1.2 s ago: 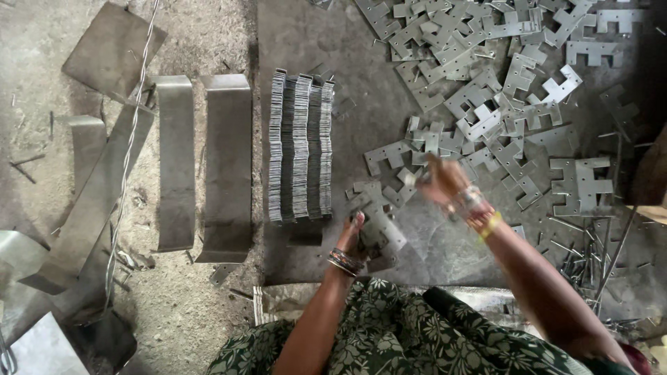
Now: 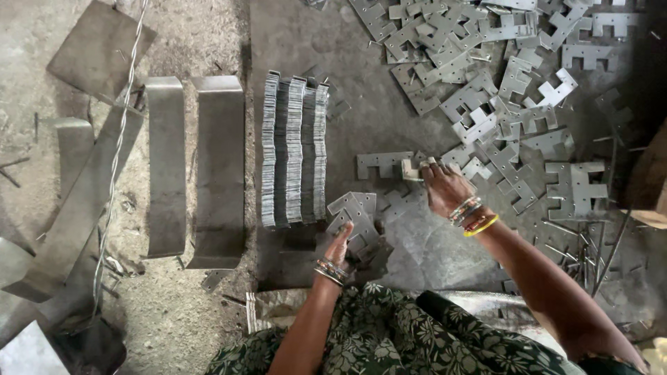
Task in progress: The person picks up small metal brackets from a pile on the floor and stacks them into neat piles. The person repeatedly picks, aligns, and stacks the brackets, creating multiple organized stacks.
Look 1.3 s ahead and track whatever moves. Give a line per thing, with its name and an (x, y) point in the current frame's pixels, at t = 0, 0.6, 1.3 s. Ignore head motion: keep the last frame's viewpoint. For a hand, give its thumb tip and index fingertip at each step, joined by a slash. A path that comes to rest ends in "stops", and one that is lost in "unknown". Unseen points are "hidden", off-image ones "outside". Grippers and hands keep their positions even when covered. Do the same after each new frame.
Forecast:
bunch of notched metal brackets: (355, 222) (370, 233) (370, 246)
small shiny metal bracket: (413, 169) (459, 204) hidden
left hand: (346, 217)/(363, 221) (358, 222)/(372, 222) (355, 222)/(375, 226)
right hand: (435, 182)/(425, 159) (479, 205)/(457, 185) (467, 175)/(450, 155)

